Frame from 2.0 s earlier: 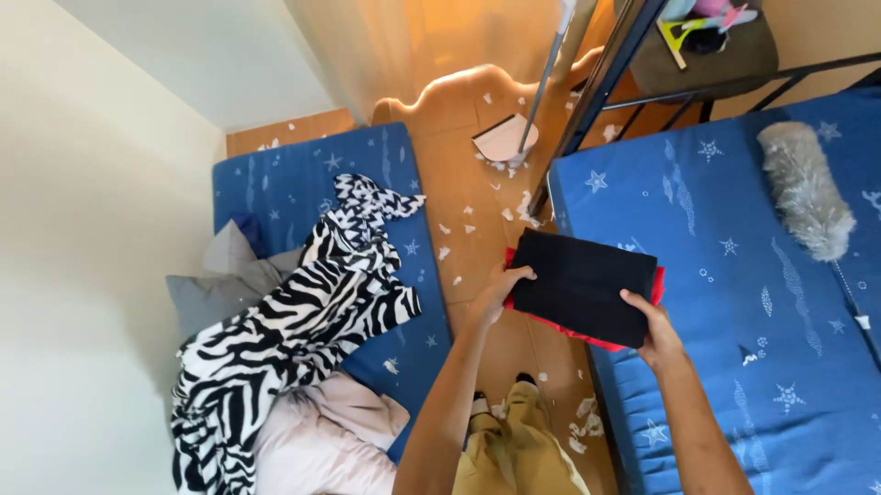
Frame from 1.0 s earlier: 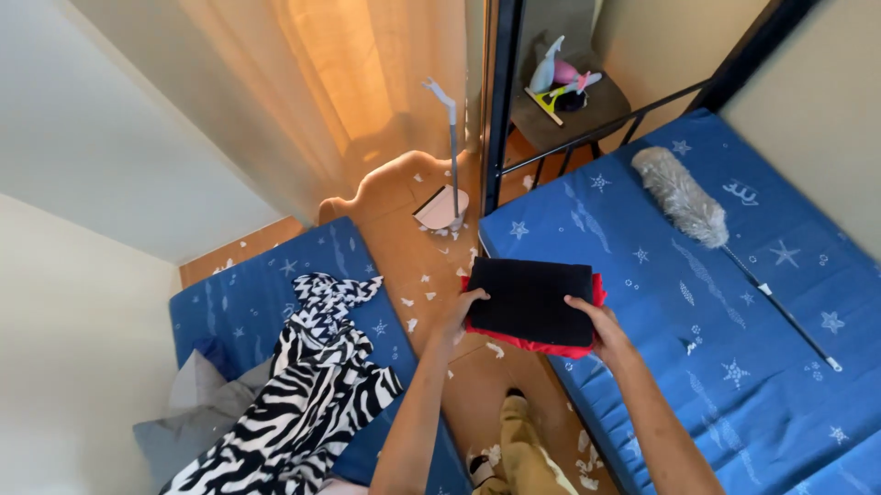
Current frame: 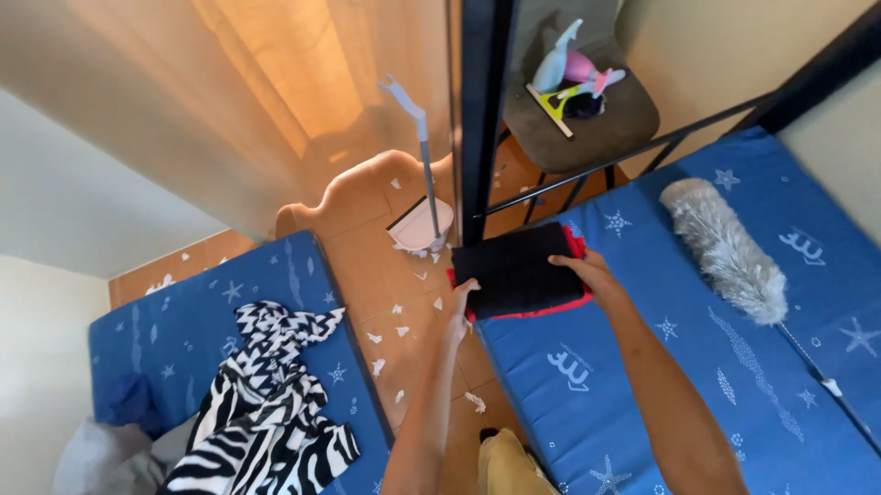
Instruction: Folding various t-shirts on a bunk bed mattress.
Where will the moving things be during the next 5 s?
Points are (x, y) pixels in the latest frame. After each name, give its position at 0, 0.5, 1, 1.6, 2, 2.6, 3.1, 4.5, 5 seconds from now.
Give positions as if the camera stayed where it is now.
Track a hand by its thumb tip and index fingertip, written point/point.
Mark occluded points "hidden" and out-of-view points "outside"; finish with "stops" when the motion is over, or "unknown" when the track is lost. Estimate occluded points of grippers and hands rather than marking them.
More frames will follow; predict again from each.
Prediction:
stack of folded black and red shirts: (519, 272) (518, 270) (509, 277) (499, 313) (499, 313) (499, 313) (499, 313) hidden hidden
left hand: (478, 285)/(473, 279) (475, 292)/(467, 280) (473, 298)/(465, 287) (362, 389)/(364, 378) outside outside outside outside outside
right hand: (552, 258)/(556, 249) (550, 258)/(556, 248) (542, 268)/(561, 248) (521, 329)/(546, 297) (377, 427)/(384, 395) outside outside outside outside

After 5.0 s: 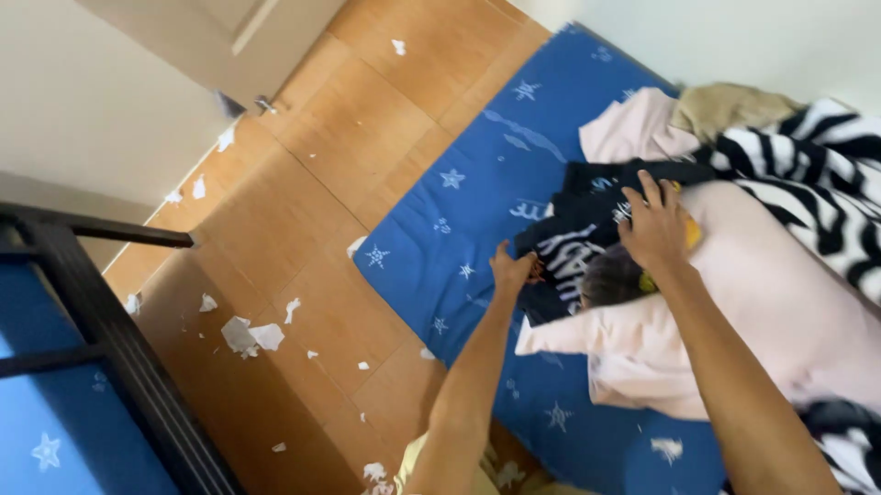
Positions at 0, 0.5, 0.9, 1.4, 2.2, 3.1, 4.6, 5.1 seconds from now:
black Slim Shady graphic t-shirt: (603, 241) (600, 245) (587, 266) (542, 326) (406, 364) (234, 420) outside outside
left hand: (536, 252)/(508, 241) (555, 290)/(547, 294) (526, 289)/(525, 298) (483, 368)/(486, 320) (165, 475)/(160, 454) outside outside outside
right hand: (625, 221)/(629, 189) (634, 255)/(629, 233) (643, 306)/(650, 282) (622, 371)/(623, 322) (418, 460)/(418, 384) outside outside outside

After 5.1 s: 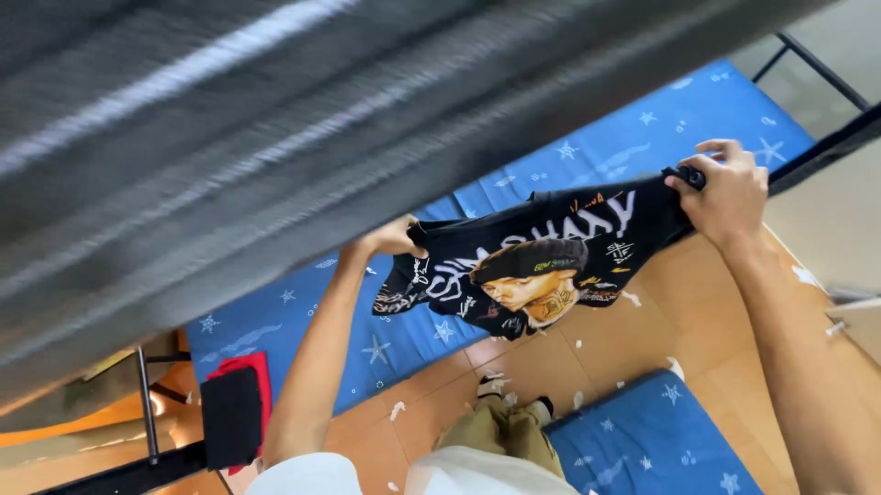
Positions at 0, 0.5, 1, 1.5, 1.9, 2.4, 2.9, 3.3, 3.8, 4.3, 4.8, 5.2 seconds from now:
black Slim Shady graphic t-shirt: (530, 264) (507, 252) (480, 211) (495, 205) (475, 185) (474, 196) (491, 196) (491, 196) (499, 201) (508, 202) (503, 217) (502, 220)
left hand: (432, 251)/(429, 231) (374, 214)/(368, 206) (358, 173)/(357, 174) (373, 159)/(366, 168) (345, 132)/(336, 144) (352, 129)/(335, 126) (425, 271)/(412, 267) (462, 281)/(454, 286) (493, 305)/(477, 307) (501, 302)/(498, 306) (443, 332)/(443, 343) (406, 294)/(404, 299)
right hand: (669, 182)/(686, 171) (569, 133)/(561, 102) (569, 109)/(565, 100) (562, 82)/(566, 75) (518, 59)/(520, 52) (485, 66)/(485, 42) (550, 153)/(568, 149) (572, 218)/(589, 223) (592, 253)/(592, 250) (590, 262)/(591, 257) (612, 275)/(611, 266) (608, 234)/(623, 227)

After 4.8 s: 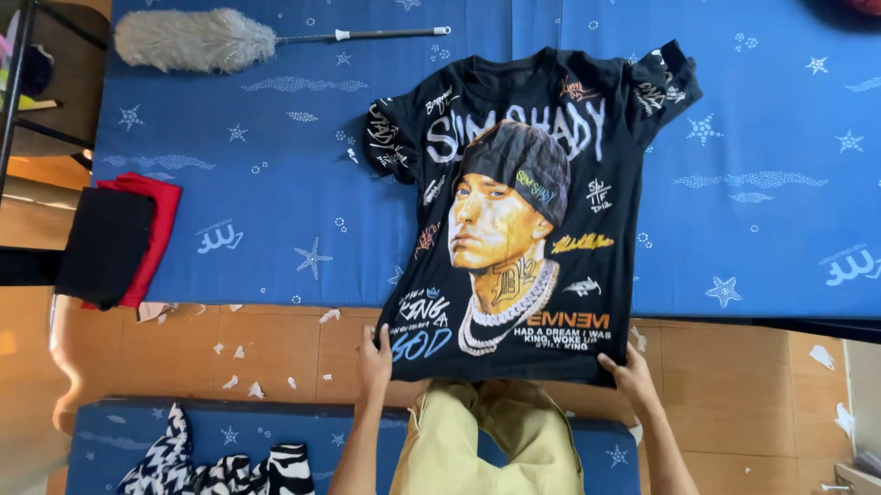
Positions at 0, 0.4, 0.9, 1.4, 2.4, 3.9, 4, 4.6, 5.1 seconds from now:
black Slim Shady graphic t-shirt: (520, 220) (518, 220) (505, 202) (493, 231) (482, 221) (508, 248) (508, 251) (490, 249) (472, 222)
left hand: (385, 326)/(380, 335) (360, 272)/(355, 275) (371, 117)/(338, 114) (351, 90)/(341, 90) (374, 76)/(371, 72) (570, 378)/(594, 379) (578, 377)/(616, 377) (584, 407)/(590, 409) (545, 412)/(550, 410)
right hand: (599, 354)/(604, 341) (624, 313)/(645, 312) (632, 138)/(633, 151) (704, 83)/(704, 86) (622, 64)/(623, 65) (692, 170)/(689, 143) (690, 177)/(691, 148) (712, 156)/(765, 158) (644, 65)/(660, 46)

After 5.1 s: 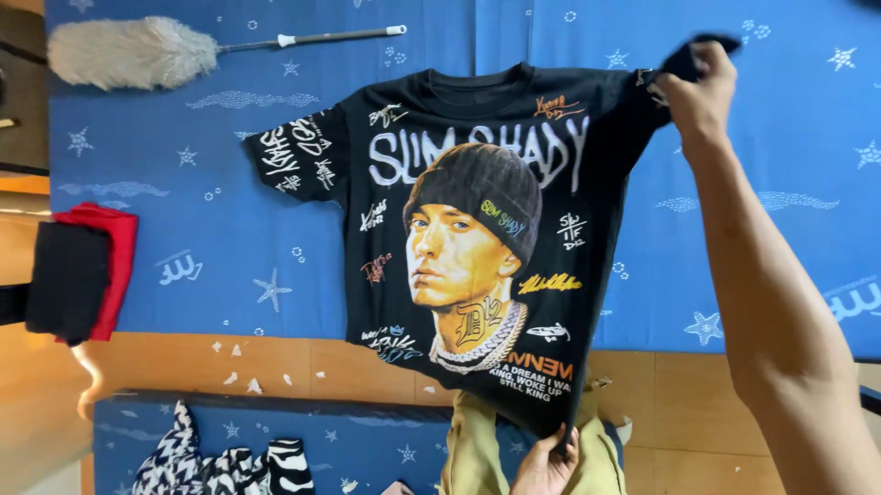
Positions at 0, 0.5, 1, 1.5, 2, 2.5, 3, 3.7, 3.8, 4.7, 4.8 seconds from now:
black Slim Shady graphic t-shirt: (475, 241) (443, 243) (458, 258) (462, 253) (433, 259) (438, 259) (474, 223) (483, 223) (482, 223) (462, 235) (465, 234)
left hand: (560, 428)/(565, 425) (496, 453)/(509, 438) (444, 416)/(447, 416) (390, 366)/(361, 349) (405, 413)/(393, 410) (393, 420)/(375, 392) (454, 410)/(452, 381) (399, 225)/(387, 211) (408, 202)/(394, 189) (409, 137)/(399, 143) (408, 131)/(397, 140)
right hand: (659, 82)/(678, 60) (449, 107)/(459, 97) (435, 191)/(437, 166) (364, 224)/(362, 196) (266, 237)/(261, 208) (333, 158)/(345, 157) (503, 140)/(532, 140) (542, 143)/(555, 148) (540, 139)/(550, 146) (512, 127)/(521, 127) (511, 118)/(521, 118)

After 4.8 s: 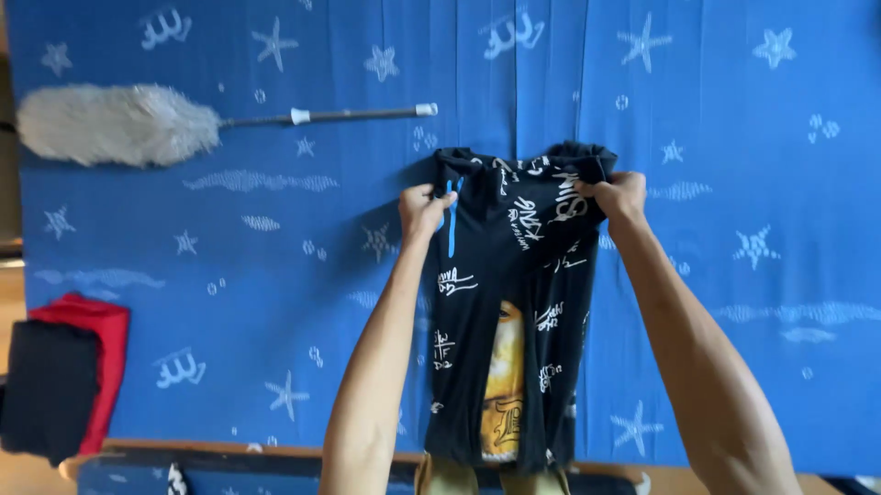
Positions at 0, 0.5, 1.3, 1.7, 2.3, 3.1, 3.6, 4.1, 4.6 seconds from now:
black Slim Shady graphic t-shirt: (512, 309) (517, 237) (523, 226) (528, 219) (531, 214) (539, 132) (551, 107) (550, 164) (540, 309)
left hand: (454, 192)/(439, 201) (469, 66)/(430, 58) (450, 299)/(439, 288) (462, 365)/(459, 375) (460, 381)/(460, 374) (457, 117)/(455, 119) (484, 119)/(461, 115) (475, 254)/(463, 261) (470, 396)/(455, 407)
right hand: (578, 188)/(588, 187) (590, 46)/(632, 42) (570, 266)/(580, 279) (562, 357)/(569, 360) (581, 371)/(579, 370) (637, 115)/(630, 121) (611, 104)/(639, 97) (597, 236)/(617, 243) (587, 375)/(605, 381)

